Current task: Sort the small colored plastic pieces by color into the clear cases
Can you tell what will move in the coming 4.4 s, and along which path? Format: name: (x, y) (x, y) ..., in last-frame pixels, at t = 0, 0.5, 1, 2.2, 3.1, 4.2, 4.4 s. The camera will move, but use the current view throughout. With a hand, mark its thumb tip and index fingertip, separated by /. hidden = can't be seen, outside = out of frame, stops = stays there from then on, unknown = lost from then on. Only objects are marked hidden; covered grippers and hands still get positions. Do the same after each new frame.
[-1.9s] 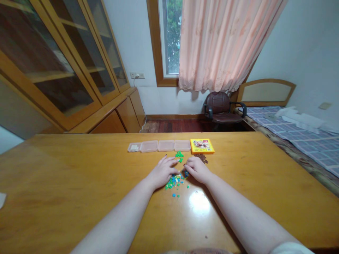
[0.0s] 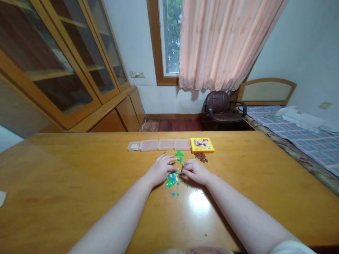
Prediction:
pile of mixed colored plastic pieces: (172, 179) (173, 178) (173, 179) (171, 165) (169, 167) (172, 181) (171, 181)
left hand: (171, 170)/(177, 172) (170, 169)/(176, 172) (170, 169)/(176, 172) (176, 182)/(185, 185) (184, 185)/(192, 176) (174, 172)/(178, 172) (173, 170)/(178, 162)
right hand: (181, 172)/(183, 177) (181, 170)/(184, 175) (182, 166)/(185, 172) (185, 175)/(183, 173) (191, 159)/(191, 164) (184, 172)/(188, 172) (186, 167)/(189, 173)

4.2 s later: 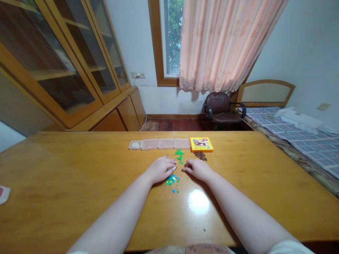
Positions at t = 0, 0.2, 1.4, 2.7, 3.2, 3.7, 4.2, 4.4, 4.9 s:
pile of mixed colored plastic pieces: (172, 179) (171, 179) (171, 181) (171, 181) (170, 177) (170, 177) (170, 177) (170, 175) (169, 172)
left hand: (174, 170)/(178, 170) (173, 168)/(178, 161) (172, 174)/(178, 180) (172, 175)/(179, 180) (169, 167)/(176, 168) (172, 167)/(178, 163) (171, 165)/(177, 162) (169, 161)/(173, 159) (167, 186)/(172, 183)
right hand: (184, 170)/(188, 170) (186, 165)/(189, 171) (186, 183)/(179, 183) (187, 179)/(184, 180) (183, 176)/(182, 173) (182, 188)/(180, 189) (188, 163)/(186, 162) (187, 163)/(186, 162) (182, 187)/(177, 183)

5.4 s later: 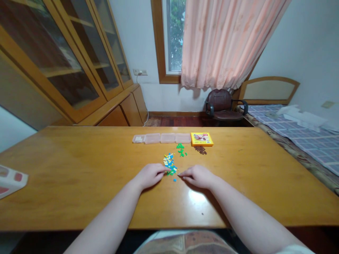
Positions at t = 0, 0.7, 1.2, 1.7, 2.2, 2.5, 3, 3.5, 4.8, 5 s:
left hand: (162, 173)/(171, 172) (166, 175)/(175, 172) (163, 171)/(172, 165) (161, 168)/(169, 161) (163, 169)/(170, 164) (164, 170)/(171, 163) (163, 167)/(169, 161) (164, 169)/(169, 167) (163, 169)/(169, 163) (163, 169)/(170, 163)
right hand: (184, 178)/(178, 176) (185, 166)/(182, 160) (181, 173)/(177, 167) (177, 174)/(175, 166) (174, 175)/(174, 163) (175, 175)/(175, 161) (175, 179)/(172, 165) (176, 174)/(176, 163) (180, 165)/(181, 162) (177, 169)/(180, 158)

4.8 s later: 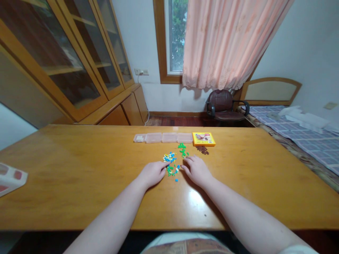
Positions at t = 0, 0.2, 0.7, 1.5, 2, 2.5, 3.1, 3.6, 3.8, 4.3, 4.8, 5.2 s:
left hand: (165, 169)/(171, 163) (165, 168)/(171, 163) (165, 168)/(171, 163) (181, 159)/(185, 155) (180, 158)/(184, 153) (182, 159)/(186, 155) (182, 157)/(185, 152) (179, 155)/(181, 149) (179, 153)/(180, 146) (182, 154)/(183, 146) (171, 155)/(172, 155) (169, 165)/(174, 166)
right hand: (182, 165)/(183, 162) (179, 169)/(181, 158) (177, 172)/(179, 159) (184, 160)/(182, 154) (182, 161)/(183, 151) (182, 161)/(183, 152) (182, 160)/(183, 151) (182, 161)/(183, 153) (183, 158)/(185, 152) (183, 158)/(186, 148) (186, 161)/(184, 158) (182, 168)/(178, 164)

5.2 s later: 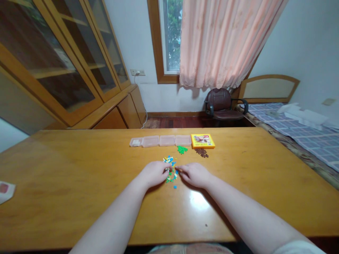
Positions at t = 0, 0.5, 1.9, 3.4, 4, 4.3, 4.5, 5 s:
left hand: (167, 171)/(172, 172) (166, 170)/(173, 167) (165, 170)/(172, 167) (164, 172)/(173, 170) (166, 173)/(176, 167) (169, 170)/(176, 165) (167, 172)/(172, 172) (167, 173)/(176, 168)
right hand: (181, 174)/(176, 169) (178, 175)/(174, 170) (179, 173)/(176, 170) (182, 167)/(181, 166) (182, 164)/(182, 162) (183, 166)/(180, 164) (180, 169)/(177, 167) (182, 169)/(179, 167)

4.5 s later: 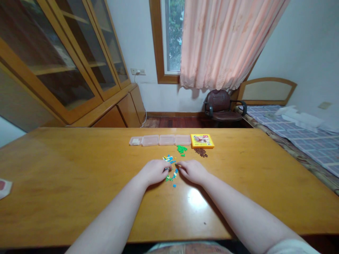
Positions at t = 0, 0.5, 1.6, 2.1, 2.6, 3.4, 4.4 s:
left hand: (167, 171)/(172, 171) (167, 172)/(176, 167) (166, 177)/(163, 181) (162, 179)/(165, 181) (163, 178)/(172, 176) (160, 171)/(166, 171) (163, 172)/(172, 170)
right hand: (179, 168)/(177, 166) (182, 168)/(178, 166) (186, 162)/(182, 159) (188, 163)/(185, 160) (181, 174)/(179, 175) (179, 177)/(174, 175) (179, 174)/(175, 170)

